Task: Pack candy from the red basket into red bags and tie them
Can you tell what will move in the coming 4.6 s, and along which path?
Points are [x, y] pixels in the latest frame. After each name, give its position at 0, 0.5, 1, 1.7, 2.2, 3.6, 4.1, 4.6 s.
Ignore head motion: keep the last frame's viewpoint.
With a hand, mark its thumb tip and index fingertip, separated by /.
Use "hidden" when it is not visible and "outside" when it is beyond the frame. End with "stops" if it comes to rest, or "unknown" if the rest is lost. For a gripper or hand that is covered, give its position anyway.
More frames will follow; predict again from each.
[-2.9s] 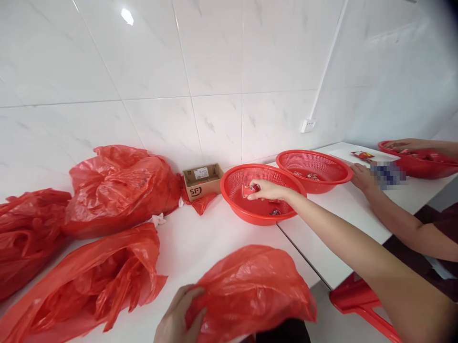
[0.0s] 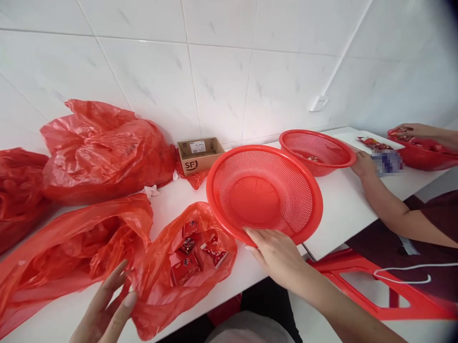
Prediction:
small red plastic bag: [182, 267] [178, 272] [149, 299] [172, 272] [190, 267] [200, 271] [198, 251] [208, 263]
red plastic basket: [263, 195] [269, 186] stops
right hand: [249, 244]/[242, 230] [226, 255]/[219, 241] [229, 153]/[230, 159] [178, 222]/[164, 206] [194, 208]/[177, 205] [173, 220]/[168, 217] [210, 238]/[206, 228] [212, 244]/[202, 236]

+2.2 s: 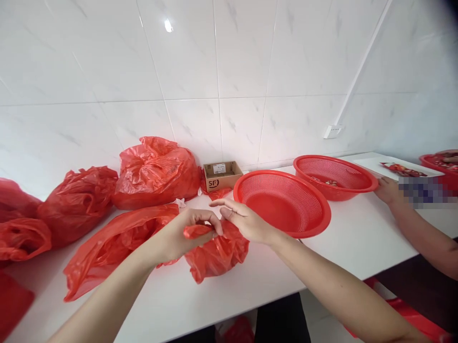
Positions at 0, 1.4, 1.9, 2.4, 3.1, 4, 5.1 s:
small red plastic bag: [217, 251] [223, 259] [221, 247] [228, 259] [230, 267] [226, 286] [222, 270]
left hand: [214, 233]/[221, 237] [216, 229]/[207, 253] [217, 242]/[218, 242] [214, 245]/[211, 246] [220, 245]/[216, 240] [215, 249]/[217, 250] [203, 242]/[204, 241]
right hand: [221, 209]/[209, 207] [206, 218]/[201, 216] [230, 238]/[227, 229] [231, 243]/[224, 236] [230, 239]/[225, 234] [236, 243]/[233, 246] [230, 247]/[241, 259]

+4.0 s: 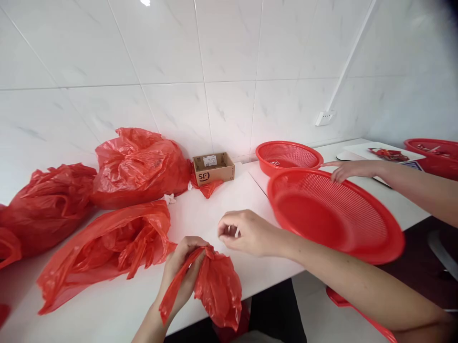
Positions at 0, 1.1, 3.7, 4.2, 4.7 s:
small red plastic bag: [215, 284] [210, 269] hidden hidden hidden
small red plastic bag: hidden hidden [69, 302] [158, 259] [222, 228]
large open red bag of bags: [107, 250] [107, 250] [121, 237] [98, 256] [98, 256]
left hand: [203, 247]/[205, 248] [189, 241]/[191, 239] [16, 311]/[53, 290] unknown
right hand: [225, 240]/[222, 242] [218, 245]/[230, 256] [167, 228]/[161, 222] unknown

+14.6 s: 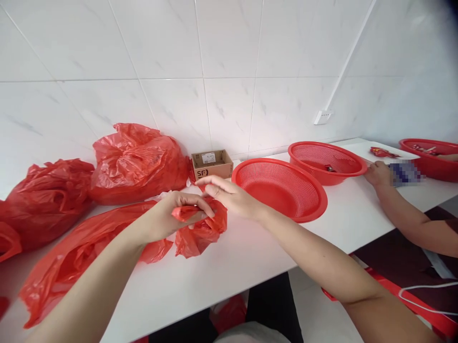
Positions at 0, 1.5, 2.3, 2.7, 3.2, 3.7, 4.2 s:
small red plastic bag: [200, 227] [214, 229] [204, 228] [209, 236] [217, 240] [214, 246] [199, 269]
left hand: [200, 215]/[208, 216] [208, 205]/[208, 204] [202, 215]/[205, 210] [202, 225]/[200, 221] [203, 225]/[202, 224] [200, 224]/[194, 224] [194, 228]/[199, 224]
right hand: [207, 188]/[197, 187] [193, 199]/[194, 207] [208, 209]/[202, 203] [211, 221]/[209, 224] [208, 235]/[207, 238] [208, 228]/[207, 221] [209, 234]/[210, 239]

